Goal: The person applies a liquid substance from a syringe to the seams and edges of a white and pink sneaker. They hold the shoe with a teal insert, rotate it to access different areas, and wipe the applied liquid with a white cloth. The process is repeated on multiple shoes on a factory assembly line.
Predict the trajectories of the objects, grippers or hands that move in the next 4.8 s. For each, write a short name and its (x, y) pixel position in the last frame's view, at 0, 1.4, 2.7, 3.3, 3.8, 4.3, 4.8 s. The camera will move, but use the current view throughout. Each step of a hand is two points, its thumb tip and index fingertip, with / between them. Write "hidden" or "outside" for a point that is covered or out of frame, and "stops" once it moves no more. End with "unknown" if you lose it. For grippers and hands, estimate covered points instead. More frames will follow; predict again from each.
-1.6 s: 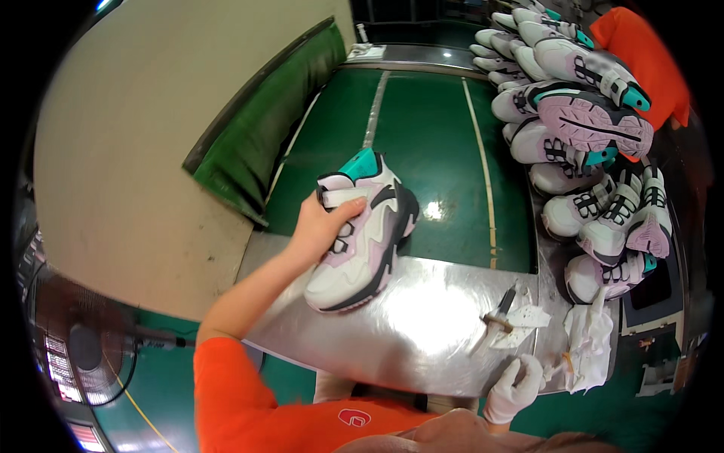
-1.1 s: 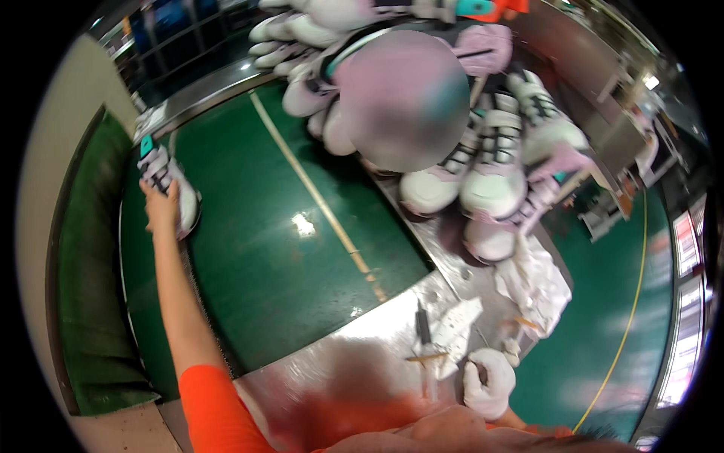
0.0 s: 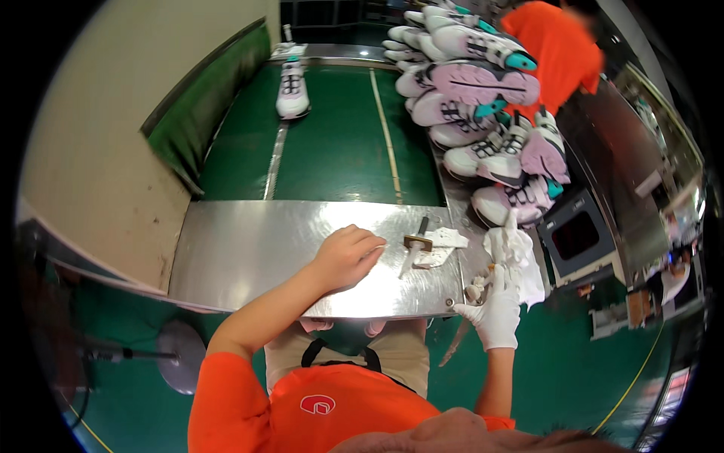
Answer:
clear syringe with teal tip: (494, 270) (480, 278) (472, 278) (471, 279) (484, 288) (516, 297) (535, 282)
left hand: (379, 253)/(384, 245) (410, 257)/(421, 238) (424, 213)/(417, 215) (427, 205)/(419, 205) (378, 185)/(367, 151) (345, 164)/(347, 139) (502, 260)/(515, 257)
right hand: (459, 307)/(501, 266) (438, 301)/(480, 272) (430, 295)/(475, 272) (429, 294)/(475, 272) (444, 298)/(481, 277) (497, 323)/(516, 291) (560, 302)/(546, 302)

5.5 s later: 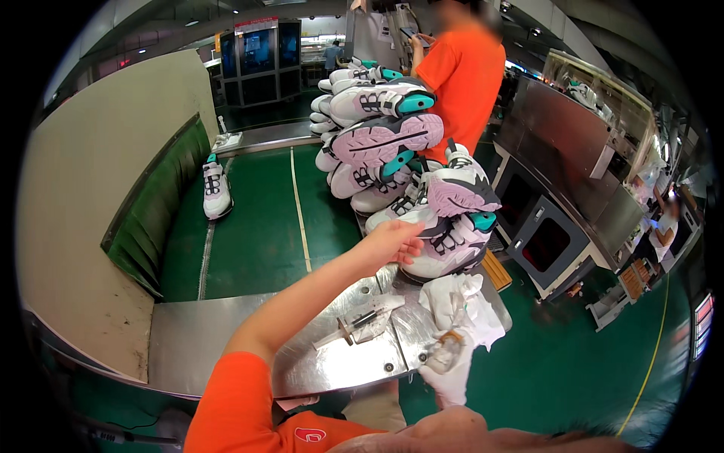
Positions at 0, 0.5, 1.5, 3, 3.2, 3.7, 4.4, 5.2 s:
white and pink sneaker: (462, 185) (460, 181) (257, 288) (226, 322) (226, 322) (239, 351) (260, 384) (258, 379)
clear syringe with teal tip: (450, 337) (431, 333) (430, 329) (446, 327) (450, 330) (425, 337) (332, 360) (323, 363)
syringe with dark liquid: (351, 328) (351, 328) (351, 328) (404, 302) (391, 302) stops
small stained white cloth: (372, 318) (372, 318) (372, 318) (409, 301) stops
left hand: (423, 224)/(420, 230) (451, 160)/(443, 192) (241, 336)/(236, 307) (408, 320)/(411, 282) (290, 324)/(285, 274) (214, 376)/(209, 361) (234, 414)/(236, 415) (223, 403)/(228, 395)
right hand: (417, 367)/(450, 330) (391, 352)/(427, 329) (400, 344)/(433, 321) (418, 352)/(454, 320) (428, 354)/(458, 318) (419, 364)/(425, 330) (412, 367)/(344, 345) (392, 379)/(334, 361)

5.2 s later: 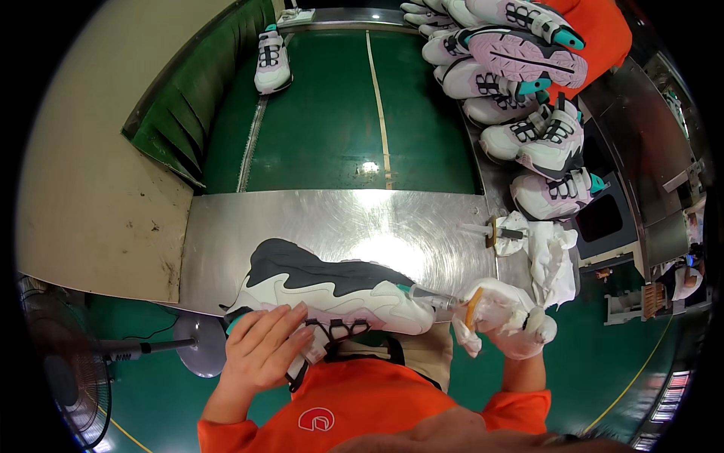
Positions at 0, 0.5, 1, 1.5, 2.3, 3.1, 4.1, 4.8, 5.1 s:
white and pink sneaker: (328, 297) (328, 307) (326, 311) (326, 311) (325, 302) (333, 267) (324, 257) (341, 254) (333, 246)
clear syringe with teal tip: (455, 304) (465, 309) (473, 313) (475, 329) (468, 347) (429, 319) (423, 316) (498, 282) (372, 218)
left hand: (294, 340)/(304, 332) (294, 349)/(307, 338) (299, 352)/(309, 340) (310, 355)/(309, 339) (309, 355)/(308, 331) (312, 292)/(321, 237) (412, 236)/(403, 217) (377, 227)/(379, 169) (259, 179)/(280, 147)
right hand: (544, 343)/(458, 299) (547, 349)/(471, 302) (545, 359)/(479, 307) (537, 381)/(484, 329) (488, 416)/(469, 342) (413, 393)/(419, 338) (407, 393)/(416, 331) (546, 363)/(486, 270) (498, 313)/(387, 195)

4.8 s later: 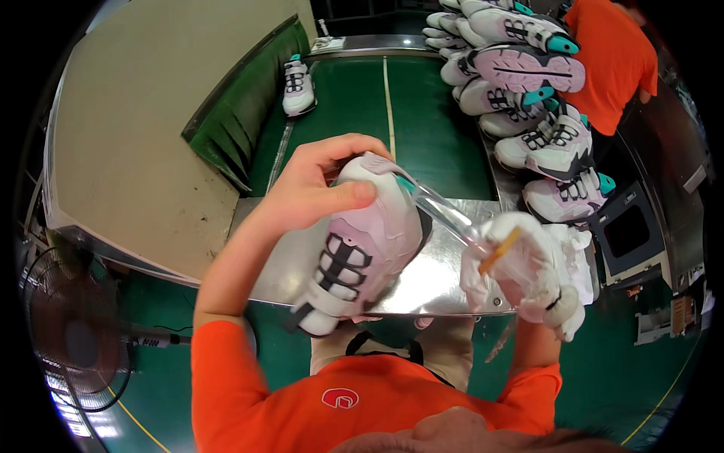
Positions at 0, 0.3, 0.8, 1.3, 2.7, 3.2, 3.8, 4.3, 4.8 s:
white and pink sneaker: (362, 243) (350, 239) (338, 240) (341, 246) (345, 241) (339, 247) (344, 248) (345, 231) (356, 210)
clear syringe with teal tip: (466, 230) (387, 192) (391, 204) (416, 226) (521, 276) (536, 274) (552, 272) stops
syringe with dark liquid: (507, 232) (507, 232) (507, 232) (507, 232) (507, 232) (507, 232) (506, 244) (501, 280) (516, 279)
left hand: (377, 198)/(386, 165) (296, 175)/(313, 154) (278, 173)/(302, 171) (276, 173)/(300, 175) (284, 167)/(300, 166) (266, 184)/(285, 182) (269, 190)/(288, 184) (280, 180)/(299, 194) (398, 270)/(404, 268)
right hand: (532, 320)/(469, 235) (470, 257)/(391, 183) (446, 234)/(390, 202) (468, 252)/(412, 222) (482, 289)/(523, 262) (485, 255)/(543, 225) (499, 252)/(504, 230) (494, 288)/(491, 276) (504, 295)/(510, 278)

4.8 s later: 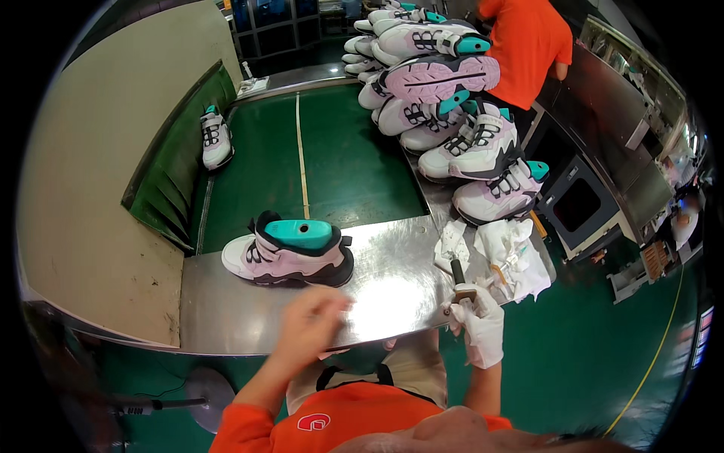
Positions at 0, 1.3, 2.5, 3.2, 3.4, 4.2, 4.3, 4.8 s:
white and pink sneaker: (290, 254) (290, 254) (301, 247) (294, 288) stops
syringe with dark liquid: (462, 288) (459, 271) (451, 292) (455, 290) (450, 293) (404, 303) (394, 303) (372, 300)
left hand: (339, 304)/(345, 301) (441, 248)/(451, 241) (241, 227)/(250, 243) (224, 223)/(246, 218) (224, 225)/(249, 220) stops
right hand: (452, 305)/(455, 288) (474, 296)/(463, 266) (435, 326)/(448, 281) (441, 323)/(453, 277) (445, 330)/(450, 282) (458, 354)/(419, 301) (458, 356)/(408, 302) (449, 349)/(379, 298)

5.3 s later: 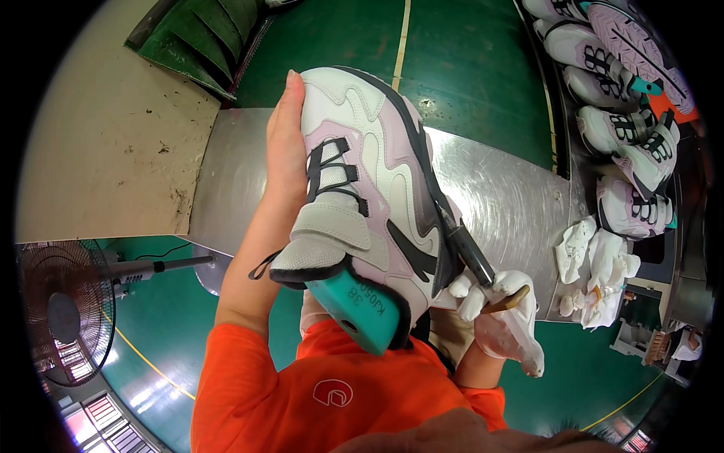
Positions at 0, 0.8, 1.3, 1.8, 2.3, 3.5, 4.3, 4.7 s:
white and pink sneaker: (371, 204) (366, 206) (361, 209) (360, 209) (355, 209) (344, 199) (413, 245) (423, 245)
syringe with dark liquid: (489, 281) (490, 283) (496, 298) (501, 308) (498, 306) (483, 301) (474, 298) (454, 323)
left hand: (291, 72)/(332, 79) (285, 70)/(326, 80) (281, 70)/(321, 80) (285, 73)/(317, 84) (287, 76)/(323, 86) (245, 127)/(262, 128) (258, 304)/(258, 289) (371, 280)/(405, 283)
right hand: (536, 386)/(500, 288) (543, 388)/(497, 285) (549, 404)/(506, 303) (549, 407)/(507, 317) (544, 382)/(503, 315) (492, 403)/(491, 316) (460, 399)/(468, 303) (430, 413)/(447, 324)

